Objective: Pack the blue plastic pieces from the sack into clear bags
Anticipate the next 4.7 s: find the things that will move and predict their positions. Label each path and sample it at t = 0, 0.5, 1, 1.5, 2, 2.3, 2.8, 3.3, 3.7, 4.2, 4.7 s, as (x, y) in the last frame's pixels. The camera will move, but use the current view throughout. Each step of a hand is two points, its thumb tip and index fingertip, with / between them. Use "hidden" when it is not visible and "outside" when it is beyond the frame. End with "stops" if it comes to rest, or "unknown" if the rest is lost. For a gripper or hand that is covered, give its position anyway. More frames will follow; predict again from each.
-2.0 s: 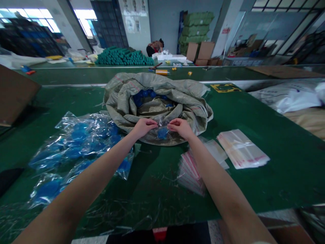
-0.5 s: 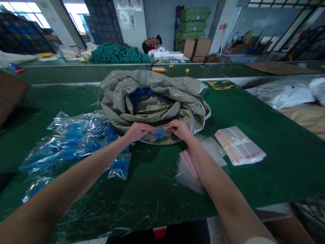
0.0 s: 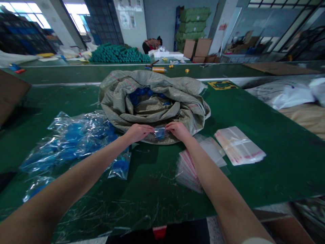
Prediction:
clear bag with a blue plastic piece: (159, 134) (160, 134) (160, 133) (154, 136) (146, 141) (138, 140) (125, 140) stops
left hand: (150, 132)/(155, 133) (158, 135)/(155, 131) (157, 137)/(158, 129) (148, 137)/(150, 134) (147, 147)/(144, 141) (123, 142)/(125, 140) (192, 165)/(195, 162) (176, 113)/(176, 115) (172, 104)/(166, 104) (172, 159)/(167, 140) (150, 234)/outside
right hand: (169, 129)/(164, 131) (168, 131)/(164, 131) (165, 133)/(164, 132) (171, 115)/(168, 112) (190, 99)/(189, 98) (198, 95)/(196, 96) (206, 94)/(204, 94) (196, 155)/(196, 154) (196, 148)/(195, 149) (167, 148)/(164, 141) (156, 158)/(155, 149)

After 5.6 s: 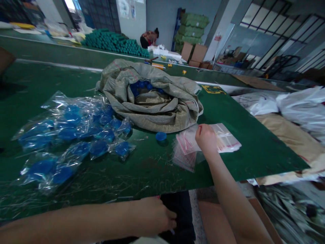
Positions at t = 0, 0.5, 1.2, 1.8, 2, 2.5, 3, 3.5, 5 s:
clear self-seal bag: (193, 138) (186, 133) (167, 143) (156, 137) (165, 132) (161, 118) (158, 110) (166, 105) (161, 104)
right hand: (200, 128)/(198, 128) (190, 116)/(189, 121) (169, 124)/(166, 129) (166, 127)/(166, 129) (169, 122)/(169, 123) (165, 110)/(164, 112) (164, 105)/(161, 104) (163, 106)/(163, 110) (165, 110)/(166, 115)

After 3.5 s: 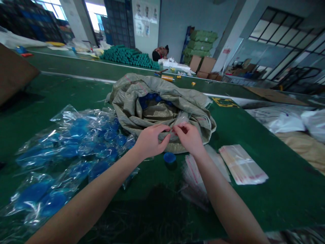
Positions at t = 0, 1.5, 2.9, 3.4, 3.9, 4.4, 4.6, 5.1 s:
round blue plastic piece: (170, 158) (170, 158) (170, 158) (172, 156) (181, 167) (177, 158) (175, 157) (176, 155)
clear self-seal bag: (177, 126) (172, 126) (166, 140) (168, 157) (172, 155) (162, 145) (159, 144) (158, 145)
left hand: (171, 136)/(172, 130) (164, 131)/(163, 133) (159, 136)/(156, 136) (165, 148)/(163, 144) (169, 150)/(165, 149) (172, 153)/(167, 155) stops
right hand: (173, 127)/(173, 131) (176, 133)/(177, 138) (170, 142)/(173, 149) (173, 161)/(169, 150) (183, 168)/(178, 163) (175, 159)/(176, 155) (173, 159)/(177, 155) (173, 159)/(174, 152)

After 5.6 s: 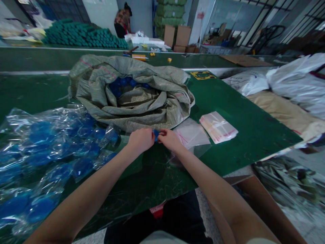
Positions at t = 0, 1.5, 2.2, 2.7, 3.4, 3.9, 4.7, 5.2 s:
round blue plastic piece: (156, 135) (145, 119) (141, 118) (141, 125) (137, 135) (137, 139) (139, 130) (149, 139)
clear self-seal bag: (139, 129) (146, 119) (143, 116) (144, 121) (140, 130) (137, 133) (140, 126) (148, 134)
left hand: (152, 133)/(149, 136) (137, 116)/(138, 125) (134, 115)/(137, 124) (137, 118)/(138, 124) (141, 119)/(142, 123) (134, 117)/(134, 123) (130, 114)/(126, 118) (143, 119)/(142, 124)
right hand: (158, 136)/(158, 130) (153, 110)/(154, 117) (151, 110)/(149, 107) (149, 108)/(145, 103) (146, 118)/(137, 115) (140, 120)/(149, 121) (149, 119)/(149, 121) (157, 123)/(156, 125)

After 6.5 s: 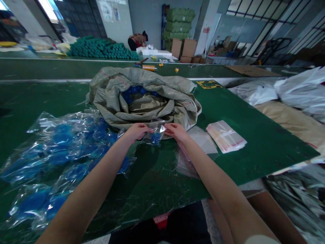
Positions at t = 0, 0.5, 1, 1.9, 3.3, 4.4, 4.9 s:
left hand: (154, 131)/(149, 131) (151, 130)/(148, 131) (167, 126)/(166, 127) (165, 125)/(164, 126) (164, 126)/(164, 127) (163, 122)/(163, 122) (127, 107)/(125, 111)

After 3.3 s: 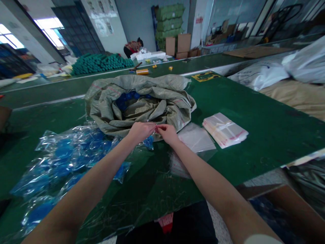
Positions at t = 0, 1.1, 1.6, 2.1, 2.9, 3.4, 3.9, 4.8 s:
left hand: (154, 128)/(156, 128) (152, 124)/(153, 124) (115, 115)/(112, 119) (146, 131)/(144, 133) (140, 131)/(141, 133) (141, 132)/(142, 130) (141, 134)/(142, 132) (139, 136)/(141, 132)

